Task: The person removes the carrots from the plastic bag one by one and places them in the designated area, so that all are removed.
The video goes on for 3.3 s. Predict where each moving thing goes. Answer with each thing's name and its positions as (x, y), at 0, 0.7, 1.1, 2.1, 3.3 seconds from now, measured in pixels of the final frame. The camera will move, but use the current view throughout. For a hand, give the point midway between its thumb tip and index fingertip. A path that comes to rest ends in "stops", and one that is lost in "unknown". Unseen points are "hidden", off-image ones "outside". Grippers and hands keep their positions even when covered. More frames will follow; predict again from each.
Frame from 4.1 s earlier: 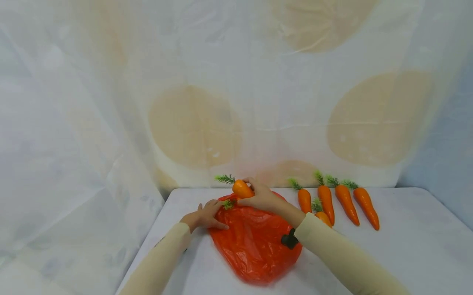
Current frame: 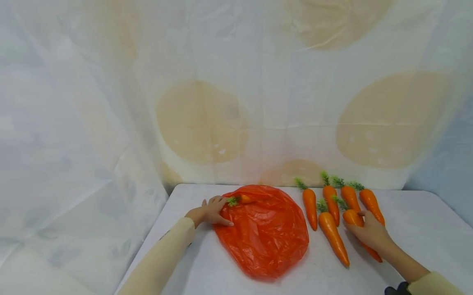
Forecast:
right hand: (354, 218) (349, 220) (350, 222) (353, 220) (332, 201)

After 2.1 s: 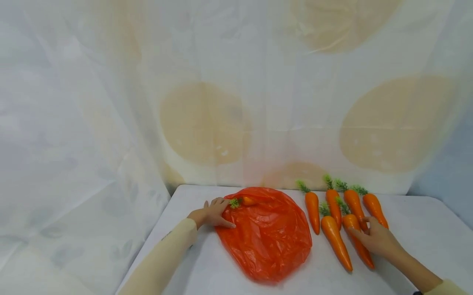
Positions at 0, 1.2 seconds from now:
right hand: (357, 224) (335, 204)

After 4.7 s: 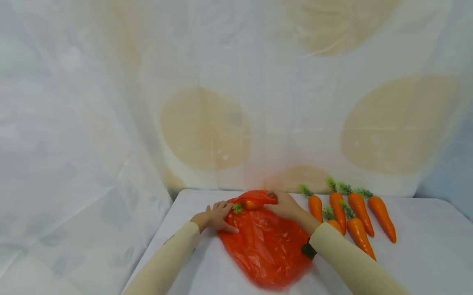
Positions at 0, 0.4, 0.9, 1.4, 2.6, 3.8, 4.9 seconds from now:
orange carrot with green top: (253, 204) (253, 204) (254, 204) (253, 203) (253, 213) (250, 209) (265, 197)
right hand: (267, 200) (264, 200) (262, 202) (261, 200) (259, 213) (248, 213) (259, 197)

